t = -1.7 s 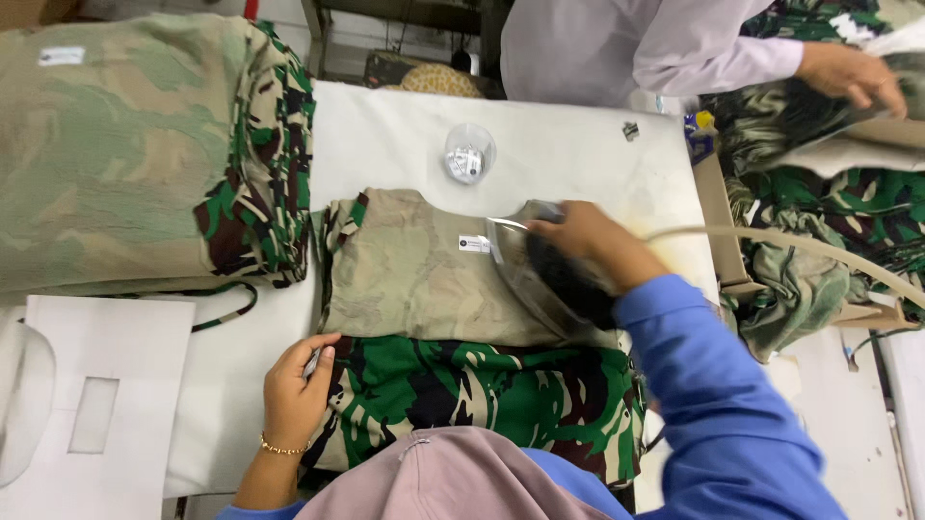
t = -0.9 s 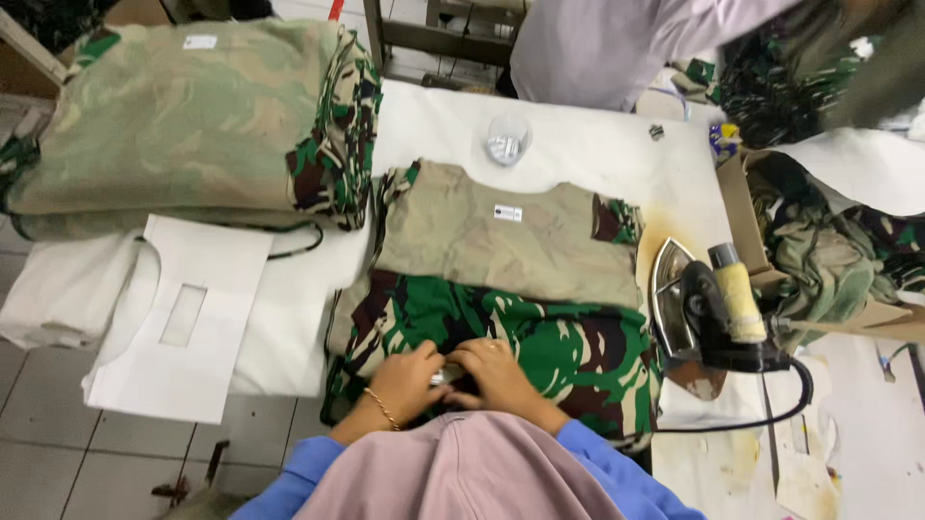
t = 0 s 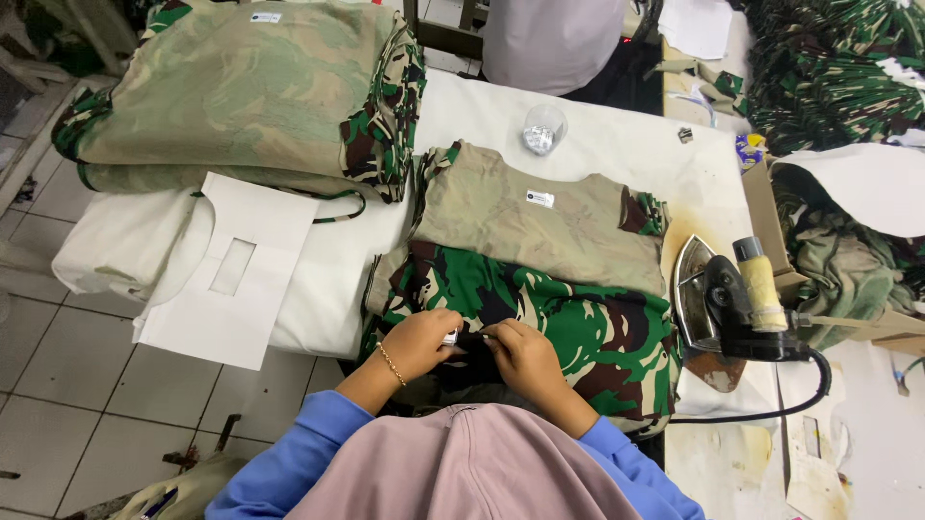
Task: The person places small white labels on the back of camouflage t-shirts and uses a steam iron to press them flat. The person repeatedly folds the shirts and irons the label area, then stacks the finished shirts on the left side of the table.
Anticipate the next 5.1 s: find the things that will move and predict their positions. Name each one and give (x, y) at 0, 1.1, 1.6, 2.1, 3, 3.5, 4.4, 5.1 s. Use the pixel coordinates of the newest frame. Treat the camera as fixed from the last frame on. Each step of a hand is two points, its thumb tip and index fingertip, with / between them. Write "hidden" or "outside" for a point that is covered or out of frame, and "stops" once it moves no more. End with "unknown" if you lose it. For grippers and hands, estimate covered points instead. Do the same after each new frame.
camouflage t-shirt: (520, 315) (535, 330) (531, 328) (522, 322) (534, 310) (535, 278) (532, 214) (529, 215)
bunch of small white labels: (449, 338) (390, 321) (392, 332) (443, 352) (406, 301) (446, 250) (440, 161) (464, 177)
left hand: (457, 350)/(455, 331) (401, 323)/(415, 313) (412, 330)/(412, 323) (440, 355)/(442, 349) (402, 307)/(412, 300) (458, 256)/(452, 248) (447, 168)/(443, 160) (489, 223)/(487, 222)
right hand: (488, 340)/(483, 337) (450, 371)/(454, 342) (458, 353)/(464, 353) (450, 364)/(452, 346) (666, 386)/(659, 369) (619, 288)/(625, 289) (628, 183)/(627, 173) (554, 245)/(549, 241)

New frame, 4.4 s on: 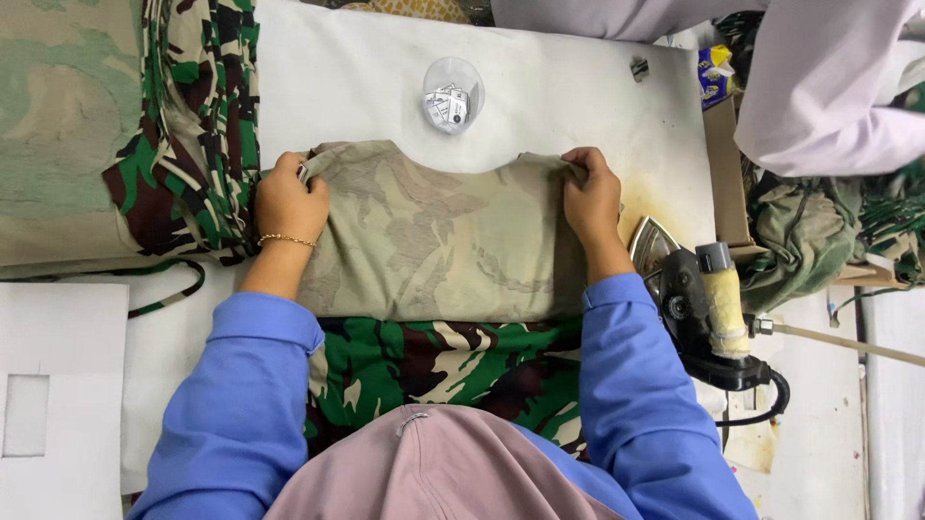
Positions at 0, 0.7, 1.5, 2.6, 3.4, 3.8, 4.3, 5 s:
small white size label: hidden hidden hidden (385, 398) (403, 393) (410, 395) (422, 434) (447, 335)
bunch of small white labels: (302, 172) (343, 193) (388, 217) (325, 391) (358, 392) (360, 397) (392, 398) (406, 341)
left hand: (315, 181)/(306, 168) (392, 255)/(389, 252) (378, 207)/(396, 184) (320, 367)/(339, 338) (405, 382)/(398, 376) (406, 388)/(404, 380) (416, 403)/(420, 383) (438, 341)/(430, 339)
right hand: (568, 173)/(566, 160) (480, 271)/(473, 266) (476, 229)/(481, 191) (407, 428)/(404, 392) (422, 399)/(420, 382) (425, 395)/(421, 378) (401, 422)/(398, 425) (465, 369)/(460, 344)

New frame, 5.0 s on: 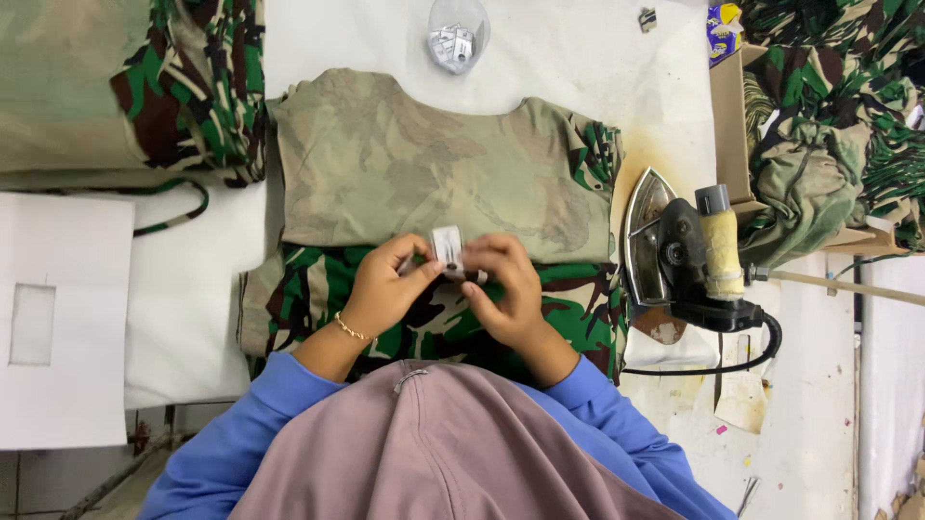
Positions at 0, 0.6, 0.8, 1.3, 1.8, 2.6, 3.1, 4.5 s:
steam iron: (679, 253) (679, 253) (679, 253) (679, 253) (679, 253) (680, 247) (668, 254) (673, 234)
small white size label: (448, 251) (460, 152) (457, 155) (456, 150) stops
bunch of small white labels: (408, 264) (430, 145) (429, 156) (430, 158) (429, 153) (284, 212) (251, 288) (284, 338)
left hand: (439, 266)/(431, 264) (437, 151)/(437, 141) (446, 168)/(440, 137) (442, 165)/(441, 137) (441, 158)/(442, 134) (303, 207)/(317, 194) (267, 279)/(281, 269) (302, 327)/(313, 314)
right hand: (464, 279)/(460, 256) (474, 156)/(477, 141) (473, 156)/(477, 144) (463, 162)/(468, 136) (463, 154)/(470, 132) (690, 226)/(729, 200) (673, 216)/(692, 218) (676, 180)/(712, 189)

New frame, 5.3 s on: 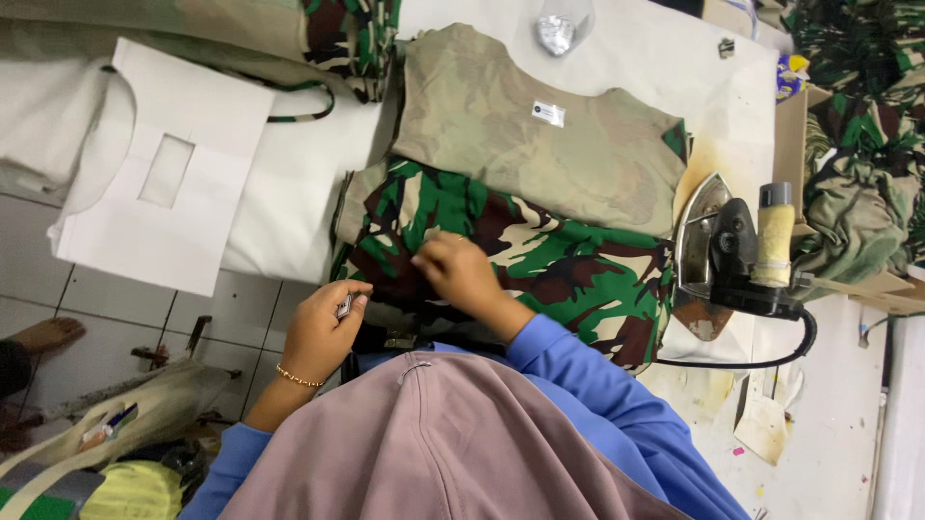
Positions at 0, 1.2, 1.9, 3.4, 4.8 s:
camouflage t-shirt: (506, 260) (500, 260) (506, 181) (538, 137) (539, 134)
bunch of small white labels: (345, 305) (342, 261) (416, 112) (523, 98) (494, 216)
left hand: (360, 296)/(369, 287) (348, 260)/(378, 231) (454, 119)/(427, 118) (518, 101)/(526, 92) (487, 174)/(528, 182)
right hand: (413, 262)/(422, 262) (573, 326)/(568, 296) (622, 184)/(638, 159) (603, 122)/(608, 106) (530, 205)/(532, 177)

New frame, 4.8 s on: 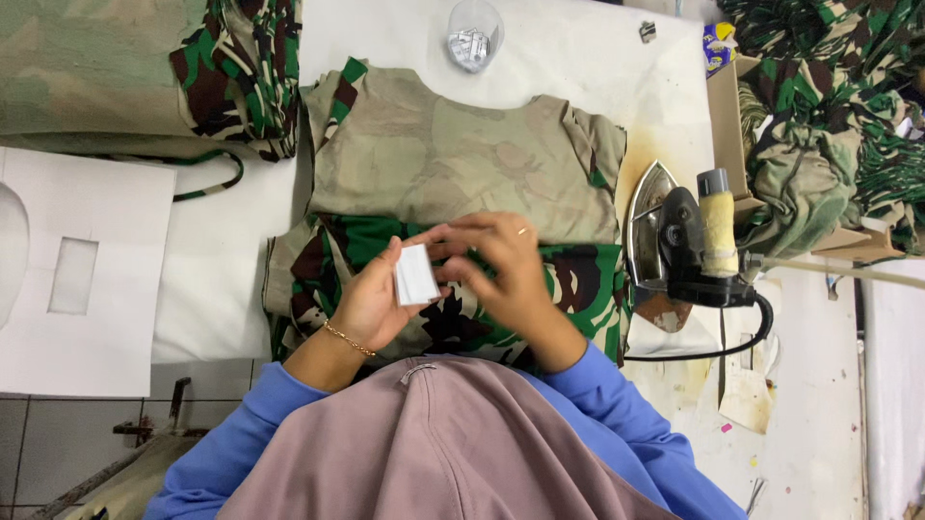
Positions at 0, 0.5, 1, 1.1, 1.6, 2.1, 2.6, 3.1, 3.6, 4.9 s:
steam iron: (682, 243) (682, 243) (682, 243) (682, 243) (682, 243) (682, 243) (682, 243) (682, 243) (682, 243) (494, 135)
small white size label: hidden hidden (404, 321) (396, 323) (421, 329) (484, 207) (466, 131) stops
bunch of small white labels: (415, 274) (412, 316) (369, 318) (363, 320) (390, 307) (365, 241) hidden hidden hidden (336, 233)
left hand: (397, 236)/(446, 230) (393, 273)/(447, 270) (414, 324)/(410, 316) (405, 321)/(395, 329) (414, 308)/(419, 308) (380, 229)/(395, 212) (454, 146)/(453, 119) (454, 140)/(454, 118) (423, 119)/(420, 93) (340, 201)/(368, 189)
right hand: (444, 264)/(440, 236) (417, 313)/(422, 294) (402, 367)/(400, 369) (380, 382)/(383, 373) (434, 322)/(438, 317) (505, 205)/(508, 203) (478, 132)/(483, 122) (473, 141)/(478, 119) (561, 135)/(576, 109) (462, 75)/(487, 73)

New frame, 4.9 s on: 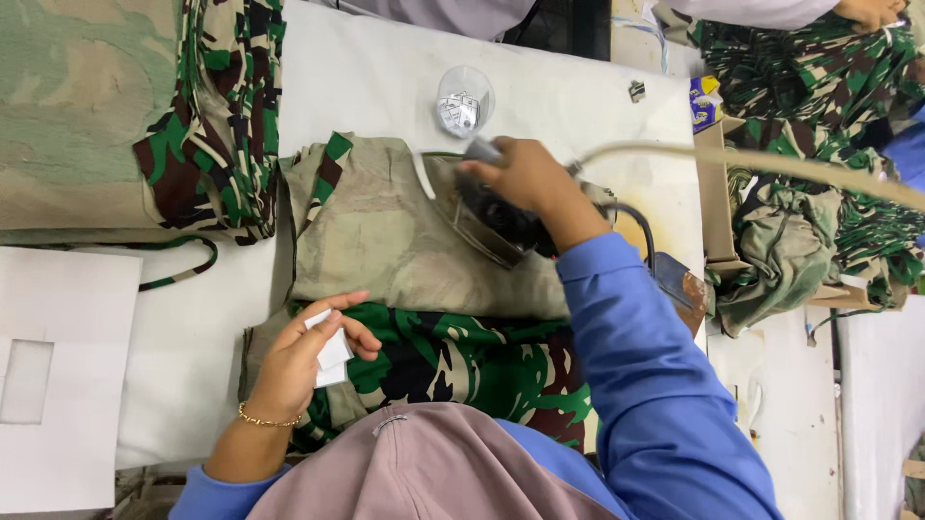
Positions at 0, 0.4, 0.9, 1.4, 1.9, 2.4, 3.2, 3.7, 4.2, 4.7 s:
steam iron: (491, 209) (629, 260) (664, 311) (682, 312) stops
camouflage t-shirt: (441, 361) (441, 361) (441, 361) (453, 373) (448, 382) (449, 382) (450, 278) (455, 239) stops
bunch of small white labels: (330, 348) (279, 390) (305, 398) (346, 429) (390, 462) (280, 463) hidden hidden (308, 211) hidden
left hand: (335, 315)/(363, 293) (299, 365)/(315, 365) (322, 393)/(320, 389) (335, 389)/(327, 392) (393, 471)/(407, 430) (300, 476)/(283, 465) (354, 208)/(333, 193) (364, 194)/(328, 182) (334, 218)/(308, 192) (432, 250)/(424, 241)
right hand: (463, 165)/(487, 156) (633, 197)/(659, 211) (676, 279)/(702, 260) (386, 471)/(395, 433) (409, 454)/(395, 448) (598, 438)/(591, 420) (595, 260)/(568, 242) (563, 233)/(574, 196) (583, 238)/(588, 208) (484, 243)/(485, 238)

